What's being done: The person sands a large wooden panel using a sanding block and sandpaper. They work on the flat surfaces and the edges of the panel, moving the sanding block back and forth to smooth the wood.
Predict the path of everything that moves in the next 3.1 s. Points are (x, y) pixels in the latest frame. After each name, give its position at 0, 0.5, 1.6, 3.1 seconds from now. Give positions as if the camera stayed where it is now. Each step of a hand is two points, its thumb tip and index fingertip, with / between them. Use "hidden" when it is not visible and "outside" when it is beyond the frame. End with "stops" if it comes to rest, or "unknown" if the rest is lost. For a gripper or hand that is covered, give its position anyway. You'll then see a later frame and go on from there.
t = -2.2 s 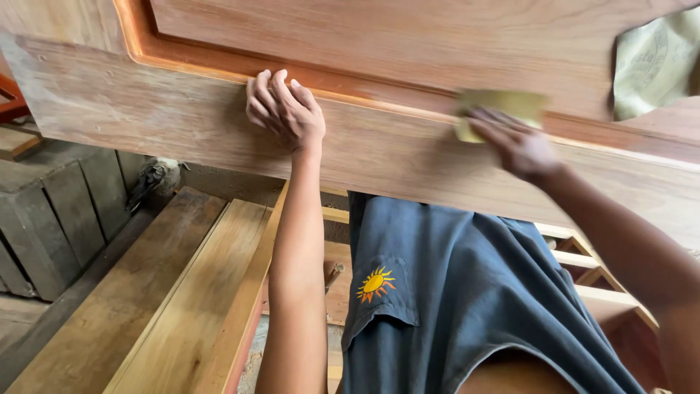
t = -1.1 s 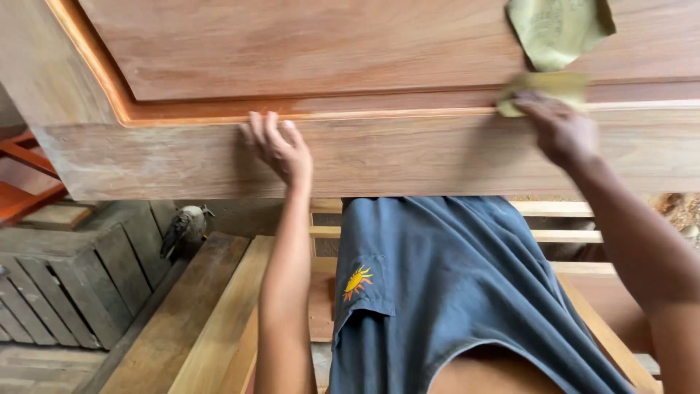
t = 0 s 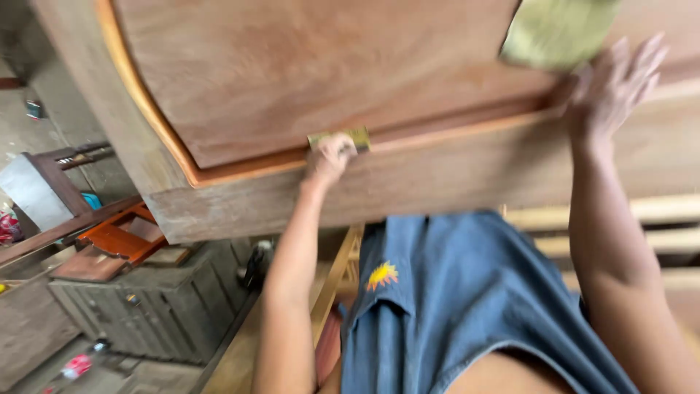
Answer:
small folded sandpaper, yellow-green and grey: (340, 141) (373, 130) (540, 95) (564, 88)
left hand: (352, 152)/(352, 151) (383, 139)/(363, 137) (545, 99)/(543, 104) (568, 93)/(560, 96)

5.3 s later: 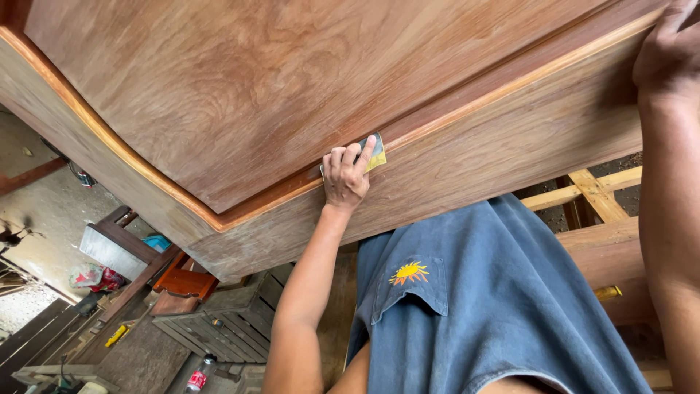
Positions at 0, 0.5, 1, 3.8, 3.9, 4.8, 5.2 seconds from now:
small folded sandpaper, yellow-green and grey: (361, 156) (403, 133) (449, 113) (288, 203) (286, 211) (309, 203) (254, 215)
left hand: (361, 160)/(373, 141) (398, 144)/(414, 113) (437, 113)/(461, 91) (291, 197)/(288, 199) (289, 209)/(288, 209) (235, 252)/(229, 258) (207, 246)/(206, 255)

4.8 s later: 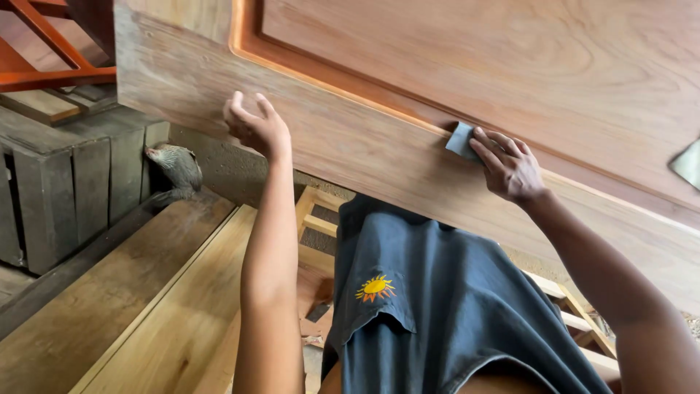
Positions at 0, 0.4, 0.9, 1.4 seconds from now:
small folded sandpaper, yellow-green and grey: (466, 142) (383, 94) (428, 108) (315, 66)
left hand: (256, 97)/(239, 95) (220, 52)/(199, 57) (206, 36)/(188, 42) (190, 32)/(175, 33)
right hand: (485, 158)/(472, 144) (407, 111)/(389, 95) (451, 124)/(434, 110) (333, 75)/(318, 69)

